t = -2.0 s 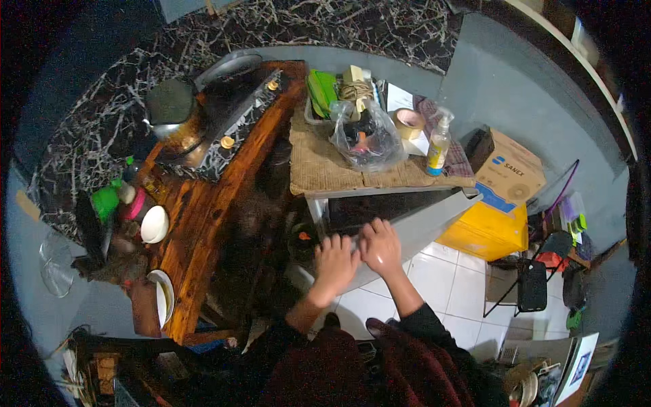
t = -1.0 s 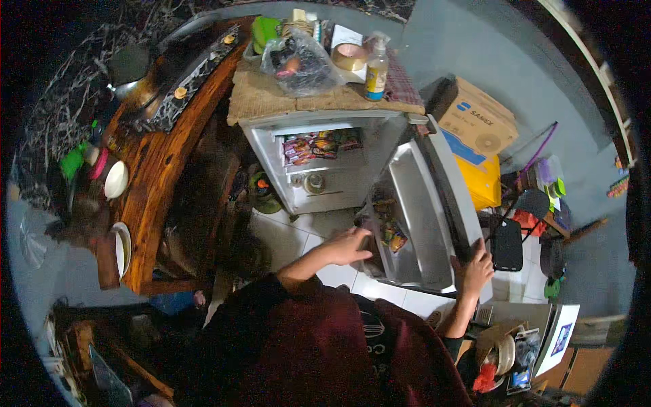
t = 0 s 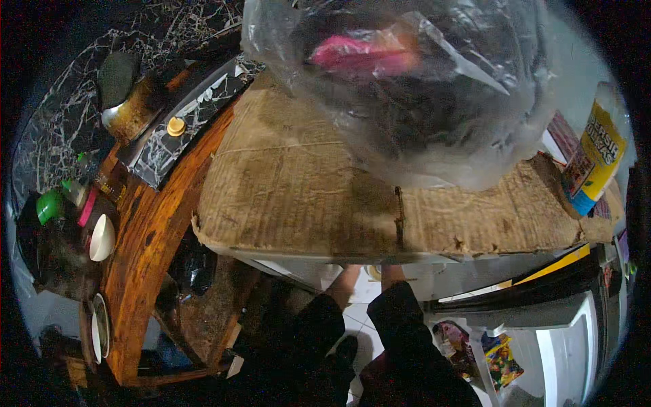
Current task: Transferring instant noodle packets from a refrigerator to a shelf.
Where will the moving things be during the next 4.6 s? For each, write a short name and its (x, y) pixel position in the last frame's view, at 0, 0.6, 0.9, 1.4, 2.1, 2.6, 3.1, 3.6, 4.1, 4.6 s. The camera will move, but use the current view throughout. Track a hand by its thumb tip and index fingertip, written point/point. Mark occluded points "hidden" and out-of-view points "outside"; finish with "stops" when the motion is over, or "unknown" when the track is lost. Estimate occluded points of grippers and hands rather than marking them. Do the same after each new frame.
gray refrigerator door: (539, 351) (539, 351) (535, 335) (528, 345) (392, 301) stops
purple Indomie noodle packet: hidden (365, 288) (363, 405) outside outside hidden hidden (589, 324) (583, 330) (572, 342)
purple Indomie noodle packet: hidden (416, 304) hidden hidden outside hidden (586, 368) (552, 363) (553, 377) (542, 389)
black folding chair: hidden hidden hidden hidden hidden hidden hidden (607, 317) (587, 326) (578, 338)
left hand: (372, 233)/(366, 228) (341, 303)/(345, 295) outside outside outside unknown
right hand: (382, 233)/(378, 232) (440, 311)/(440, 310) unknown

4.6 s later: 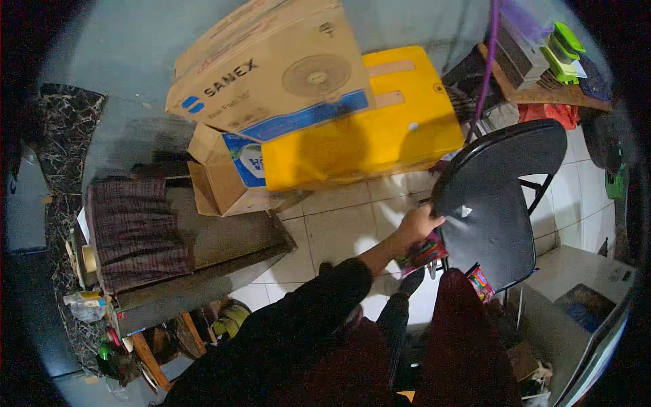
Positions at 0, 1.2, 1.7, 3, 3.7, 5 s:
purple Indomie noodle packet: (423, 252) (340, 283) (278, 274) (263, 239) (202, 309) hidden
purple Indomie noodle packet: (479, 283) (413, 306) (360, 307) (344, 277) (420, 341) hidden
black folding chair: (490, 209) (445, 241) (394, 242) (380, 216) (365, 197) (365, 197)
left hand: (446, 220)/(433, 212) (365, 251)/(363, 240) (303, 248)/(303, 238) (281, 206)/(272, 194) (188, 278)/(210, 280) unknown
right hand: (461, 291)/(460, 288) (412, 326)/(410, 322) (374, 320)/(372, 316) (349, 282)/(347, 284) (440, 349)/(436, 351) unknown

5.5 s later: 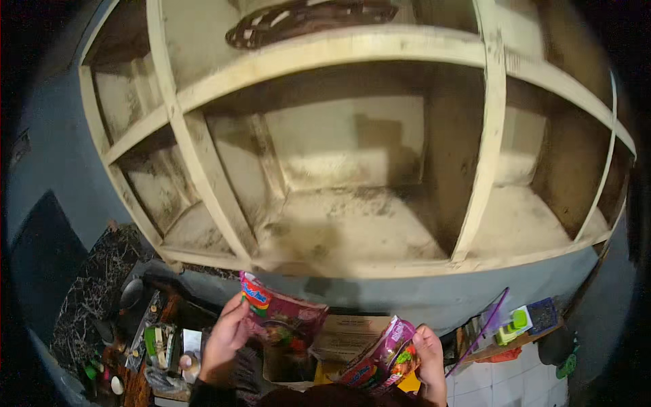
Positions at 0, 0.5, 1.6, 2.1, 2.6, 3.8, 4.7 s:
purple Indomie noodle packet: (283, 315) (328, 172) (349, 165) (336, 161) (342, 161) hidden hidden
purple Indomie noodle packet: (381, 358) (373, 160) (350, 184) (339, 186) (346, 183) hidden hidden
left hand: (246, 300)/(260, 284) (325, 166)/(327, 166) (342, 191)/(328, 171) (325, 252)/(317, 223) (342, 191)/(329, 173) outside outside
right hand: (417, 332)/(416, 341) (411, 150)/(405, 159) (357, 197)/(383, 169) (343, 225)/(345, 200) (360, 196)/(362, 170) outside outside

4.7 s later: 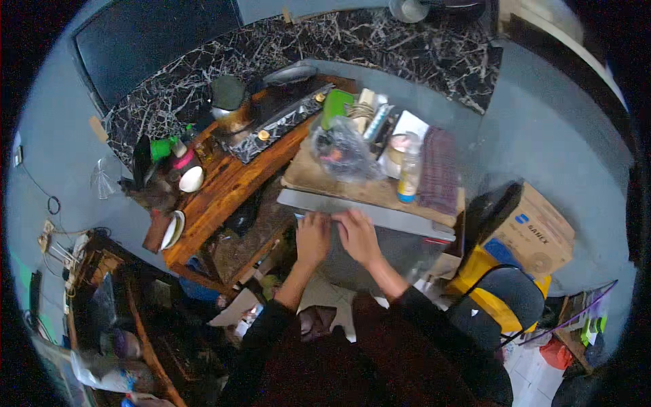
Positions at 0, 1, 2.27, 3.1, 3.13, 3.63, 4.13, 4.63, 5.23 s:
gray refrigerator door: (371, 244) (352, 232) (433, 319) (433, 319) (433, 319) (433, 319) (410, 305) (381, 270) (359, 239)
purple Indomie noodle packet: hidden hidden hidden hidden hidden (318, 260) (280, 237) (266, 228) (352, 271)
black Indomie noodle packet: hidden hidden hidden hidden hidden (370, 261) (374, 330) (325, 275) (394, 347)
left hand: (331, 225)/(327, 220) (317, 210)/(316, 200) (348, 259)/(351, 256) (352, 232)/(356, 231) (350, 234)/(354, 234) (301, 265)/(308, 264) (263, 231)/(278, 234) (249, 221)/(267, 224) (331, 264)/(347, 267)
right hand: (341, 227)/(338, 219) (326, 209)/(332, 205) (356, 284)/(365, 273) (384, 242)/(388, 243) (383, 244)/(387, 245) (373, 253)/(385, 255) (390, 342)/(395, 339) (342, 301)/(347, 289) (414, 353)/(405, 339)

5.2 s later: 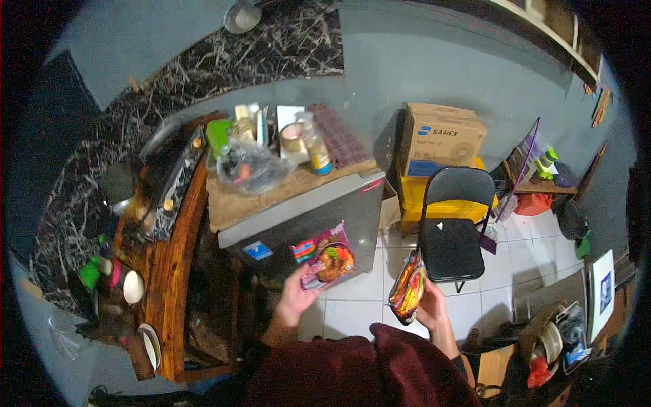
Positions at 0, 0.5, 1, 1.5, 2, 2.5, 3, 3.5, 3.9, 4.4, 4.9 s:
purple Indomie noodle packet: (324, 257) (384, 221) (465, 201) (469, 214) (497, 66) (491, 20) outside outside outside stops
black Indomie noodle packet: (408, 287) (435, 254) (527, 243) (534, 220) (535, 105) (547, 47) outside outside outside outside outside
left hand: (303, 265)/(318, 258) (370, 228)/(377, 224) (452, 196)/(457, 198) (459, 214)/(460, 214) (486, 62)/(489, 62) (482, 15)/(479, 15) outside outside outside outside outside
right hand: (428, 277)/(410, 275) (439, 269)/(437, 253) (528, 258)/(535, 245) (541, 223)/(538, 219) (544, 105)/(538, 106) (559, 51)/(551, 54) outside outside outside outside outside

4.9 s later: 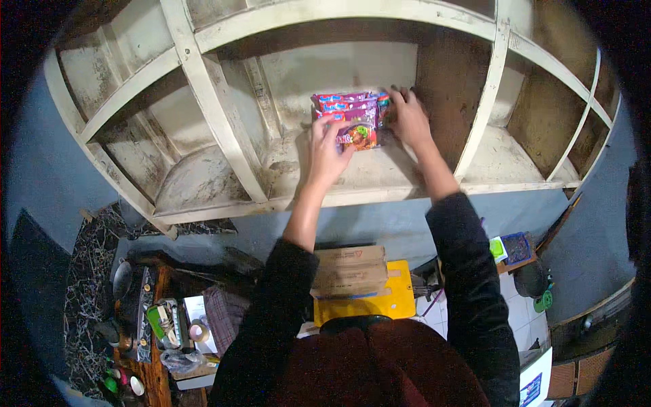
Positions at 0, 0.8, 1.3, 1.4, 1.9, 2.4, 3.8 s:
gray refrigerator door: (231, 373) (231, 373) (231, 373) (231, 373) (231, 373) (239, 366) (290, 381)
left hand: (348, 151)/(347, 128) (340, 263)/(334, 255) (347, 364)/(346, 362) (333, 373)/(333, 371) (261, 395)/(258, 394) (192, 378)/(189, 376) outside
right hand: (394, 118)/(389, 93) (352, 268)/(354, 255) (365, 367)/(365, 362) (364, 376)/(363, 371) (303, 397)/(297, 392) (198, 383)/(192, 378) outside

